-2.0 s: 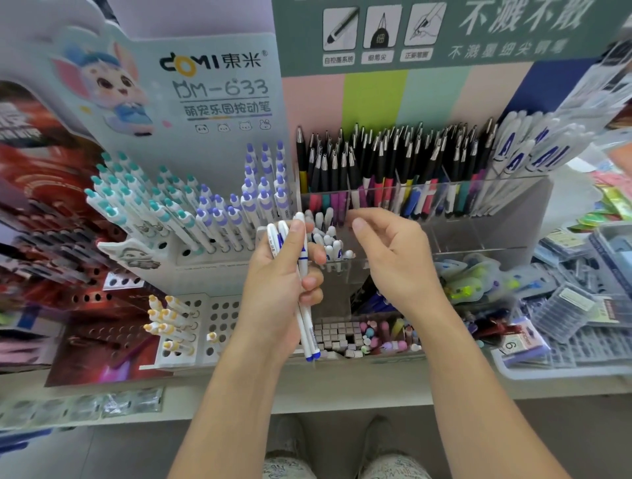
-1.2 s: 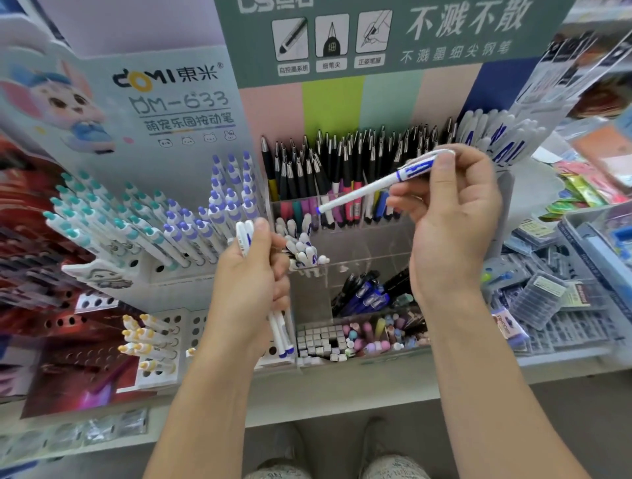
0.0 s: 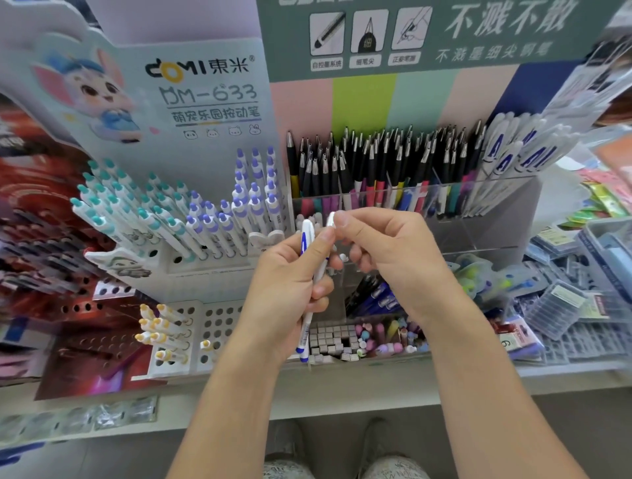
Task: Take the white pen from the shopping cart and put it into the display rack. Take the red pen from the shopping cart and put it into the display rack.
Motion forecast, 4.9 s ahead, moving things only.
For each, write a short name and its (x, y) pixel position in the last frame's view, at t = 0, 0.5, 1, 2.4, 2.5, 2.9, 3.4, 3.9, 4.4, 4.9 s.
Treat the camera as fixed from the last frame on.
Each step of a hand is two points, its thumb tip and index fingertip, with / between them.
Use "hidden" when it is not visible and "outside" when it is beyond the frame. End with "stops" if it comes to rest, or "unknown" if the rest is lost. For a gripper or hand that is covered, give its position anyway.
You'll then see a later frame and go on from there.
white pen with blue clip: (321, 265) (396, 192) (331, 232) hidden hidden hidden hidden hidden hidden hidden
white pen with blue clip: (306, 286) (279, 287) (289, 272) (360, 221) (347, 230) hidden hidden hidden hidden hidden
left hand: (331, 229)/(343, 241) (250, 204)/(282, 232) (282, 225)/(303, 215) (285, 206)/(303, 217) (282, 210)/(301, 219) (280, 240)/(296, 243) (310, 245)/(314, 241) (562, 373)/(567, 385) outside outside
right hand: (338, 217)/(329, 223) (434, 165)/(436, 172) (338, 223)/(334, 212) (374, 202)/(368, 203) (356, 217)/(352, 213) (331, 244)/(334, 217) (350, 266)/(357, 220) (616, 418)/(625, 411) outside outside

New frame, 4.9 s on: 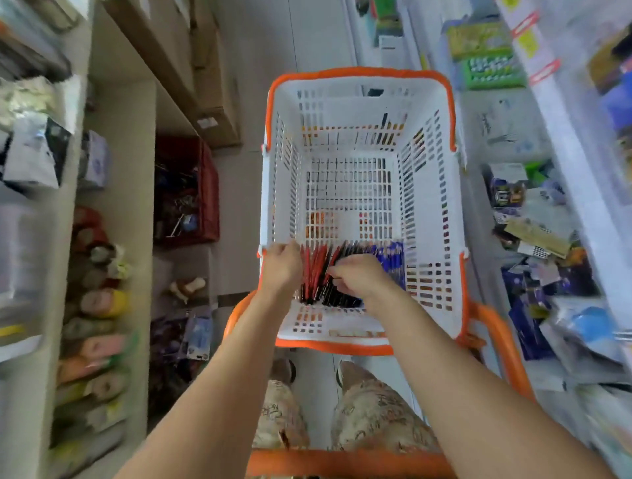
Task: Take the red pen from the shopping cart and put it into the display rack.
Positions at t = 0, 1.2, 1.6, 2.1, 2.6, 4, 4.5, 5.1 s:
red pen: (320, 269) (317, 262) (317, 260) (307, 258) (320, 257) outside outside hidden
red pen: hidden hidden hidden hidden (317, 256) outside hidden hidden
red pen: hidden hidden hidden hidden (315, 256) outside hidden hidden
red pen: hidden hidden hidden hidden (314, 256) outside hidden hidden
red pen: hidden hidden hidden hidden (313, 258) outside hidden hidden
red pen: hidden hidden hidden hidden (311, 258) outside hidden hidden
left hand: (296, 246)/(306, 256) (304, 264)/(304, 255) (302, 260)/(304, 254) (287, 242)/(295, 251) (278, 243)/(296, 251) outside unknown
right hand: (330, 273)/(333, 279) (323, 267)/(328, 270) (320, 274)/(318, 276) (303, 270)/(312, 271) (309, 256)/(308, 262) outside unknown

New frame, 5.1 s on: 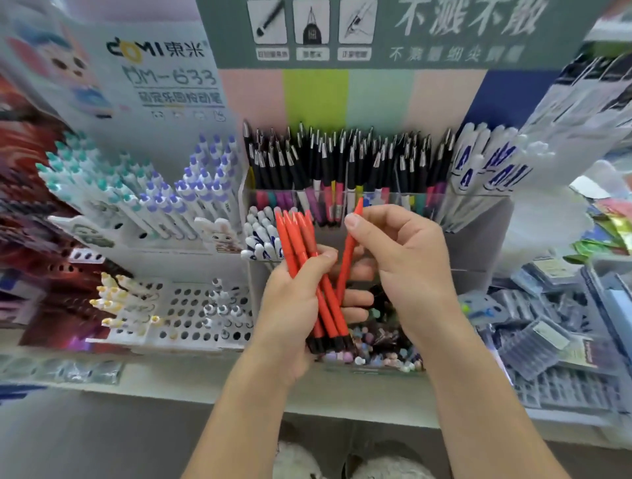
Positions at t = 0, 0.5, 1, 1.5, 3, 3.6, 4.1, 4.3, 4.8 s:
red pen: (348, 257) (359, 200) (333, 237) hidden (304, 240) (287, 229) stops
red pen: (326, 278) (279, 219) (272, 234) (301, 242) (245, 225) (282, 213) (358, 166) (323, 207) (302, 233)
red pen: (319, 281) (276, 225) (269, 237) (297, 242) (244, 229) (275, 218) (253, 210) (251, 209) (261, 202)
red pen: (315, 281) (272, 226) (268, 238) (296, 242) (245, 230) (273, 221) (252, 214) (249, 213) (256, 211)
red pen: (309, 281) (269, 230) (265, 240) (292, 241) (240, 230) (266, 222) (247, 215) (242, 216) (249, 214)
red pen: (297, 278) (262, 230) (255, 237) (287, 240) (230, 229) (260, 222) (239, 214) stops
left hand: (335, 249)/(343, 253) (297, 207)/(293, 217) (288, 209)/(284, 231) (326, 220)/(330, 221) (251, 182)/(257, 214) (296, 196)/(300, 208) (261, 181)/(271, 191) (260, 181)/(270, 196) (271, 180)/(288, 194)
right hand: (351, 219)/(350, 229) (377, 184)/(379, 181) (334, 227)/(345, 226) (336, 197)/(324, 213) (303, 227)/(304, 218) (319, 185)/(311, 197) (389, 142)/(380, 147) (339, 195)/(337, 178) (310, 230)/(311, 221)

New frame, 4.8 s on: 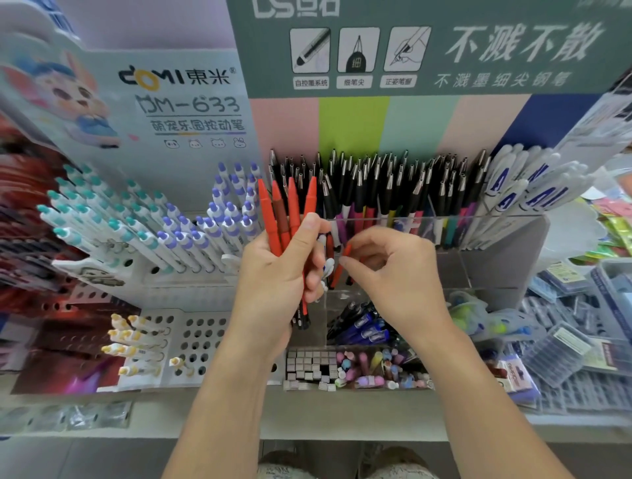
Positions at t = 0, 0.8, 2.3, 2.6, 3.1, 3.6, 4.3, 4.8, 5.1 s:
red pen: (308, 242) (359, 240) (338, 268) (336, 271) (336, 271) (336, 271) hidden hidden hidden
red pen: (297, 249) (337, 256) (308, 260) (312, 253) (404, 224) (339, 273) (345, 273) (349, 273) hidden
red pen: (289, 252) (328, 256) (293, 260) (296, 257) (278, 254) (295, 257) (343, 257) (367, 260) (355, 269)
red pen: (278, 252) (321, 251) (283, 257) (283, 257) (273, 249) (281, 255) (326, 266) (279, 260) (301, 247)
left hand: (313, 216)/(328, 228) (349, 224)/(369, 257) (303, 230)/(326, 232) (313, 227)/(330, 225) (294, 214)/(325, 224) (295, 225)/(313, 240) (344, 246)/(369, 271) (272, 231)/(302, 253) (301, 230)/(324, 240)
right hand: (342, 258)/(344, 249) (364, 223)/(349, 236) (350, 258)/(343, 249) (363, 234)/(353, 232) (446, 190)/(436, 198) (340, 258)/(338, 255) (355, 241)/(346, 243) (379, 242)/(377, 241) (357, 261)/(368, 250)

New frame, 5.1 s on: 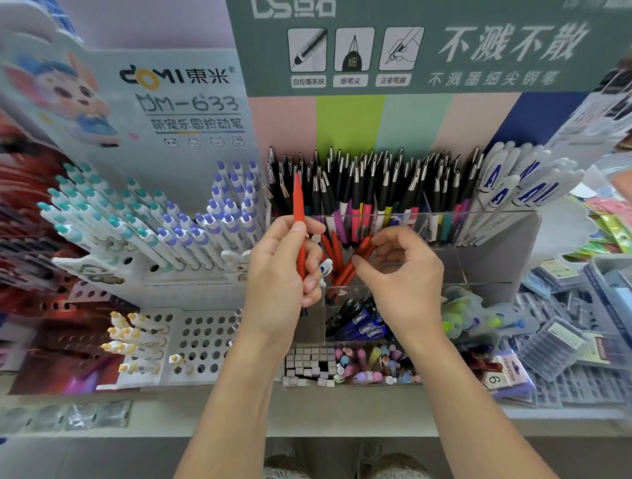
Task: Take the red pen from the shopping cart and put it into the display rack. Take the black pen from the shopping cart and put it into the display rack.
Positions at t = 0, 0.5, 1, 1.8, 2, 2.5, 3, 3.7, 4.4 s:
red pen: (353, 265) (331, 276) hidden hidden hidden hidden hidden hidden hidden
red pen: (300, 242) (304, 235) (367, 231) (343, 268) (336, 274) hidden hidden hidden hidden
left hand: (300, 226)/(323, 235) (309, 222)/(328, 223) (363, 238)/(375, 250) (288, 213)/(312, 222) (302, 225)/(320, 232) (470, 303)/(490, 324) outside outside outside
right hand: (355, 257)/(366, 246) (337, 269)/(339, 255) (378, 205)/(366, 204) (344, 262)/(340, 253) (333, 274)/(327, 258) (496, 330)/(510, 319) outside outside outside

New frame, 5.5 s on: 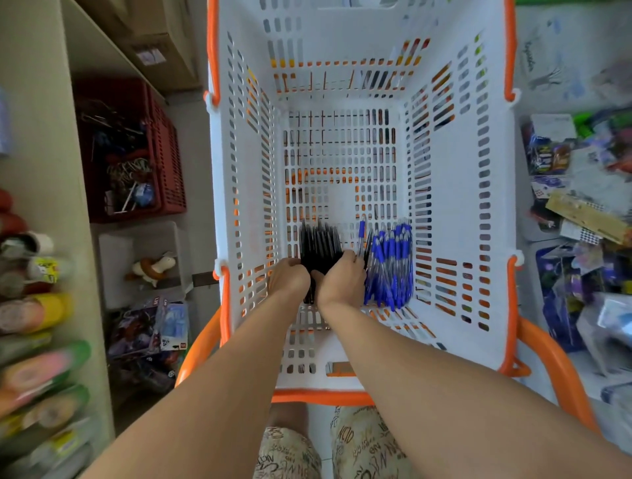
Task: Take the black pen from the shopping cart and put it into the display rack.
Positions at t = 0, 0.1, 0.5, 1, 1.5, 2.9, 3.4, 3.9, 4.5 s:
bunch of black pens: (321, 259) (324, 259) (326, 265) (327, 264) (322, 264) (257, 303) outside hidden hidden
left hand: (296, 272)/(298, 256) (298, 270)/(298, 257) (296, 273)/(298, 258) (297, 272)/(299, 258) (291, 273)/(301, 276) (241, 289)/(264, 290) unknown
right hand: (316, 268)/(342, 257) (327, 249)/(350, 253) (368, 269)/(364, 273) (355, 258)/(348, 264) (334, 268)/(347, 261) (218, 382)/(219, 397) unknown

